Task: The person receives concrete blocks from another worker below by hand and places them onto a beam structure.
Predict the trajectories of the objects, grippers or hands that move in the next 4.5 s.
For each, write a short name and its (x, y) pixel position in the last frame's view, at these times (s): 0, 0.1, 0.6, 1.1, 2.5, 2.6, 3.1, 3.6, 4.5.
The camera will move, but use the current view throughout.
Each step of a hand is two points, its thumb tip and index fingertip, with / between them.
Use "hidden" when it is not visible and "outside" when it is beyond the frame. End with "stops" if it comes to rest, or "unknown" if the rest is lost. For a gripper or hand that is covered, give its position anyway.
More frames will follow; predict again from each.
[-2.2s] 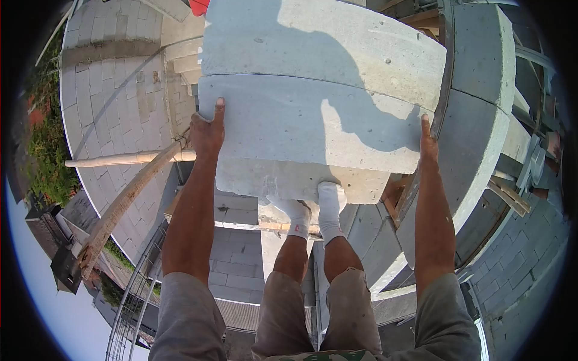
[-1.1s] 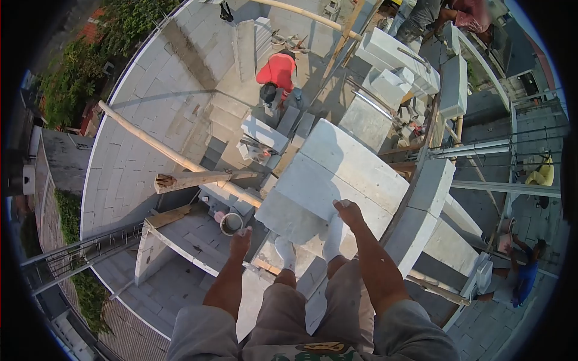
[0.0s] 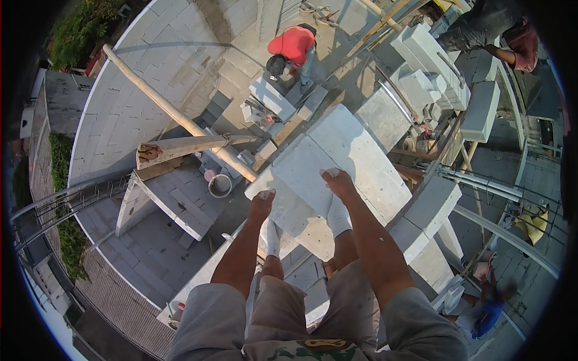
light grey concrete block: (307, 66) (307, 66) (307, 66) (307, 66) (307, 66) (307, 66) (259, 90) (187, 133) (314, 270)
left hand: (273, 192)/(270, 200) (273, 196)/(269, 203) (266, 188)/(263, 196) (265, 182)/(267, 190) (271, 119)/(277, 127) (266, 135)/(272, 140) (238, 206)/(246, 206) (232, 220)/(246, 219) (210, 208)/(222, 209)
right hand: (322, 173)/(325, 178) (321, 174)/(325, 179) (314, 170)/(319, 176) (304, 164)/(311, 168) (280, 95)/(299, 66) (282, 89)/(297, 61) (277, 97)/(282, 63) (245, 141)/(204, 63) (388, 320)/(410, 281)

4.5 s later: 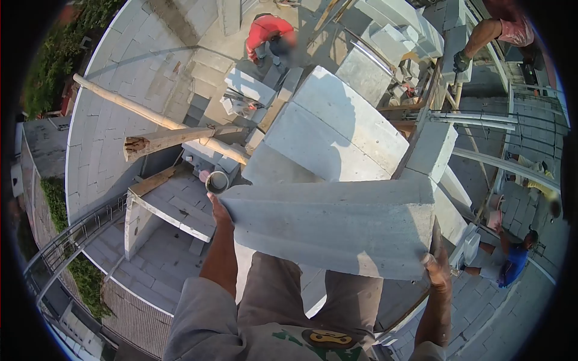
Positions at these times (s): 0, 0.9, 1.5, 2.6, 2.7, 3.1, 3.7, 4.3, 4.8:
light grey concrete block: (330, 226) (310, 200) (308, 193) (292, 184) stops
left hand: (208, 194)/(221, 194) (253, 143)/(240, 146) (272, 149)/(257, 149) (221, 199)/(225, 205) (228, 202)/(232, 208) (240, 195)/(243, 200) (245, 175)/(250, 182) (245, 168)/(238, 172) (245, 125)/(246, 131)
right hand: (425, 258)/(434, 216) (363, 226)/(355, 225) (356, 209)/(363, 216) (335, 153)/(342, 149) (334, 147)/(341, 142) (320, 130)/(328, 127) (314, 129)/(324, 124) (310, 133)/(319, 127) (316, 119)/(333, 98)

